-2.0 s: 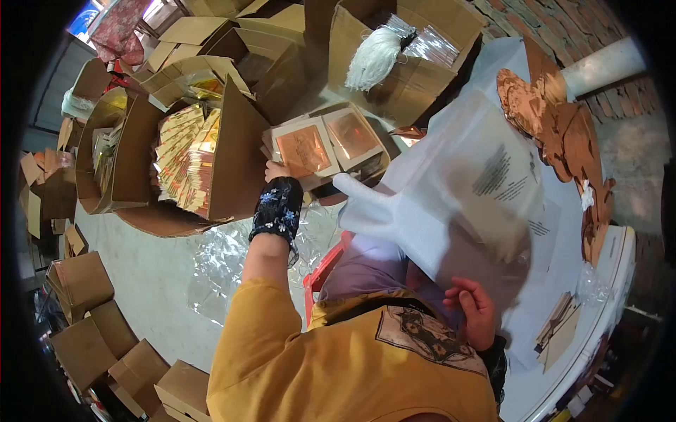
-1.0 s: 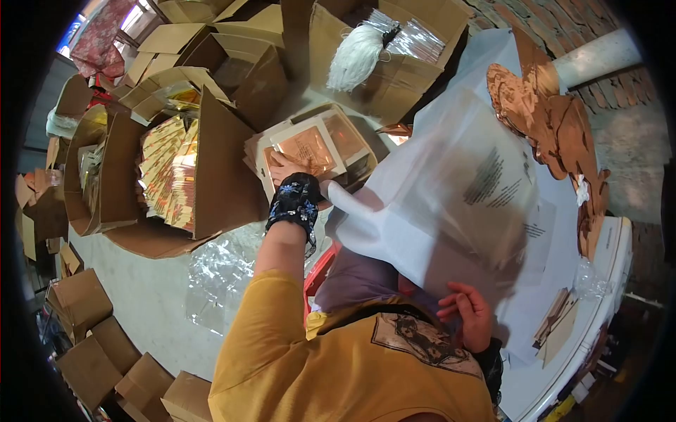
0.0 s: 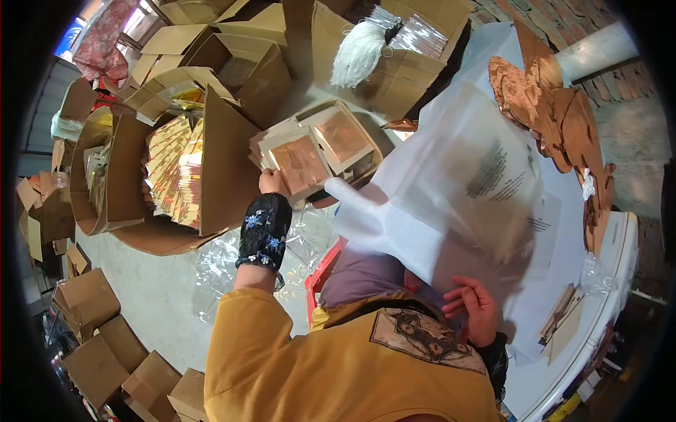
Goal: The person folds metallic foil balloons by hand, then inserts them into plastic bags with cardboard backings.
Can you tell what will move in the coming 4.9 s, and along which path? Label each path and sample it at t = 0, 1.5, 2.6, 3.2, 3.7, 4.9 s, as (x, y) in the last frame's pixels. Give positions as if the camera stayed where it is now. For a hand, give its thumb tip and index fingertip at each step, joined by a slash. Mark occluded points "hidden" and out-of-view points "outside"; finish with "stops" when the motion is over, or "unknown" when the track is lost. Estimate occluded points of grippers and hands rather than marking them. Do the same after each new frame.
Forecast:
stack of packaged copper balloons: hidden hidden (405, 64) outside (572, 238) (535, 260)
left hand: (277, 170)/(275, 174) (396, 16)/(393, 17) (400, 59)/(408, 59) outside (596, 209)/(614, 226) (525, 270)/(525, 255)
right hand: (467, 288)/(454, 280) (485, 261)/(502, 238) (488, 259)/(500, 246) (492, 253)/(509, 229) (582, 261)/(557, 239) (540, 295)/(543, 279)

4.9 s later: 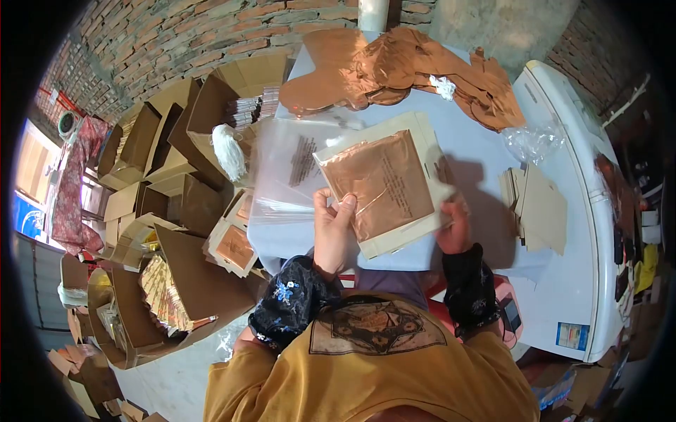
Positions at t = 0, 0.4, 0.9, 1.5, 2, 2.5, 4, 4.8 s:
stack of packaged copper balloons: (380, 185) (374, 184) (354, 183) (361, 182) (269, 200) (331, 180) (229, 248) (233, 247)
left hand: (352, 199)/(342, 189) (339, 201)/(337, 186) (282, 215)/(280, 199) (323, 199)/(319, 181) (232, 230)/(230, 215) (288, 203)/(285, 191) (224, 256)/(209, 255) (252, 242)/(236, 236)
right hand: (442, 206)/(434, 191) (446, 194)/(438, 175) (454, 186)/(455, 164) (432, 188)/(425, 167) (457, 173)/(449, 153) (432, 173)/(411, 156) (387, 201)/(372, 197) (384, 207)/(378, 201)

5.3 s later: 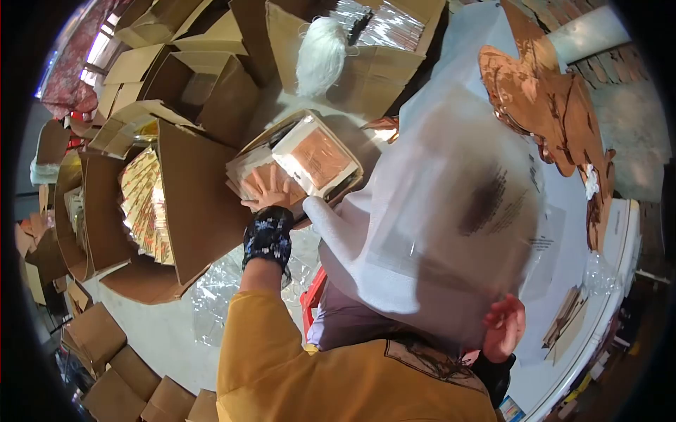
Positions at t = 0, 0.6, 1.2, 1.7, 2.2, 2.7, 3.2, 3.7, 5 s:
stack of packaged copper balloons: (267, 184) (272, 173) (285, 197) stops
copper foil letter A balloon: hidden hidden (624, 193) (615, 170) (592, 139) (600, 134) (592, 125) hidden (531, 286)
left hand: (286, 184)/(273, 167) (321, 189)/(315, 164) (247, 196)/(243, 174) (495, 309)/(508, 279) (500, 310)/(505, 277) (508, 325)/(523, 299) (576, 164)/(581, 142) (576, 165)/(573, 138) (503, 275)/(513, 258)
right hand: (515, 312)/(509, 294) (505, 317)/(500, 298) (562, 310)/(564, 300) (584, 152)/(589, 141) (570, 128)/(568, 128) (589, 127)/(588, 119) (570, 124)/(574, 125) unknown

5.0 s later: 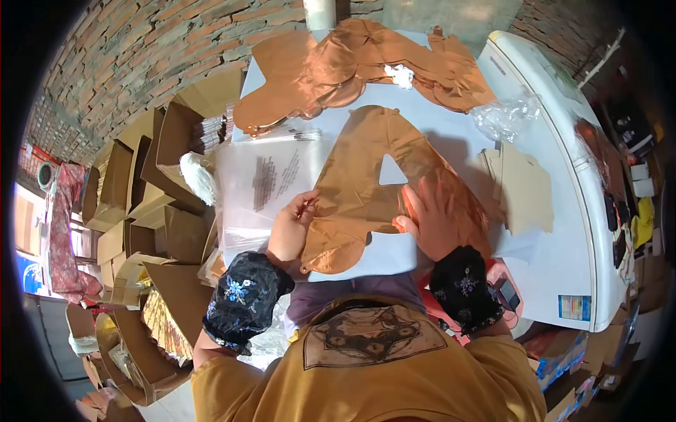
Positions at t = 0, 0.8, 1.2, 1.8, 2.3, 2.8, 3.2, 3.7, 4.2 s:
copper foil letter A balloon: (386, 195) (362, 196) stops
left hand: (313, 210)/(318, 194) (219, 132)/(220, 130) (228, 119)/(229, 119) (275, 75)/(277, 83) (240, 94)/(244, 102) (264, 107)/(245, 104) (254, 99)/(253, 94) (251, 92)/(252, 92) (254, 80)/(264, 86)
right hand: (401, 219)/(410, 188) (265, 114)/(273, 100) (272, 102)/(278, 101) (267, 102)/(277, 88) (275, 108)/(284, 95) (283, 93)/(285, 84) (279, 94)/(284, 88) (278, 92)/(284, 87) (276, 83)/(280, 86)

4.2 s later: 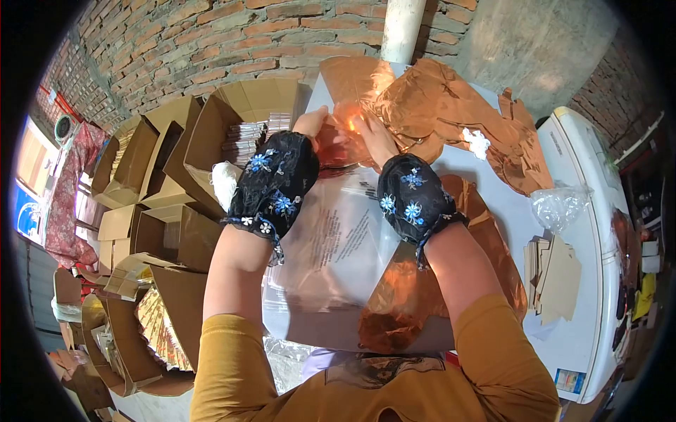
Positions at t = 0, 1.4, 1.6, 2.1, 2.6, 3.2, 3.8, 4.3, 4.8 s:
rounded copper foil balloon: (346, 118) (465, 24) (540, 111) (463, 276) (464, 287) (452, 290) (450, 268) (449, 267) (447, 260)
left hand: (325, 106)/(335, 116) (368, 145)/(363, 129) (395, 136)/(387, 133) (466, 246)/(458, 221) (437, 262)/(442, 251) (431, 259)/(440, 252) (445, 239)/(450, 235) (443, 243)/(451, 239) (440, 232)/(446, 228)
right hand: (353, 120)/(353, 122) outside (559, 58)/(544, 51) (440, 322)/(442, 300) (415, 342)/(416, 317) (491, 289)/(503, 271) (486, 251)/(500, 234) (482, 260)/(499, 241) (482, 261)/(497, 241)

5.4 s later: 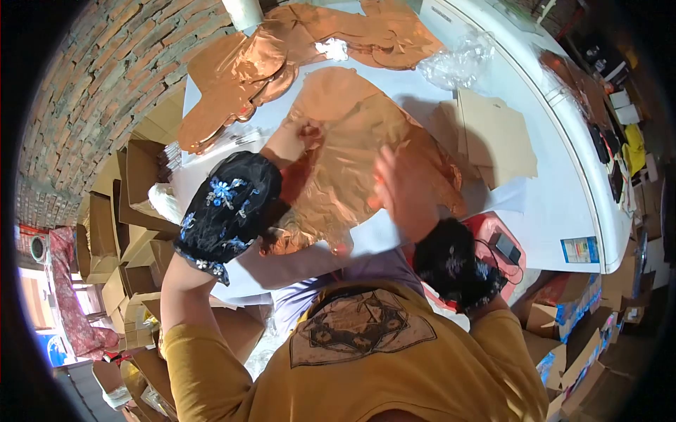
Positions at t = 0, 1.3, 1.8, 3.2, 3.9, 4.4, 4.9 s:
left hand: (315, 139)/(319, 125) (313, 162)/(316, 148) (314, 163)/(315, 150) (324, 165)/(326, 151) (350, 196)/(362, 164) unknown
right hand: (377, 189)/(380, 159) (382, 228)/(386, 199) (384, 227)/(385, 200) (395, 225)/(397, 199) (445, 88)/(440, 79) (434, 90)/(429, 83) (436, 94)/(431, 87)

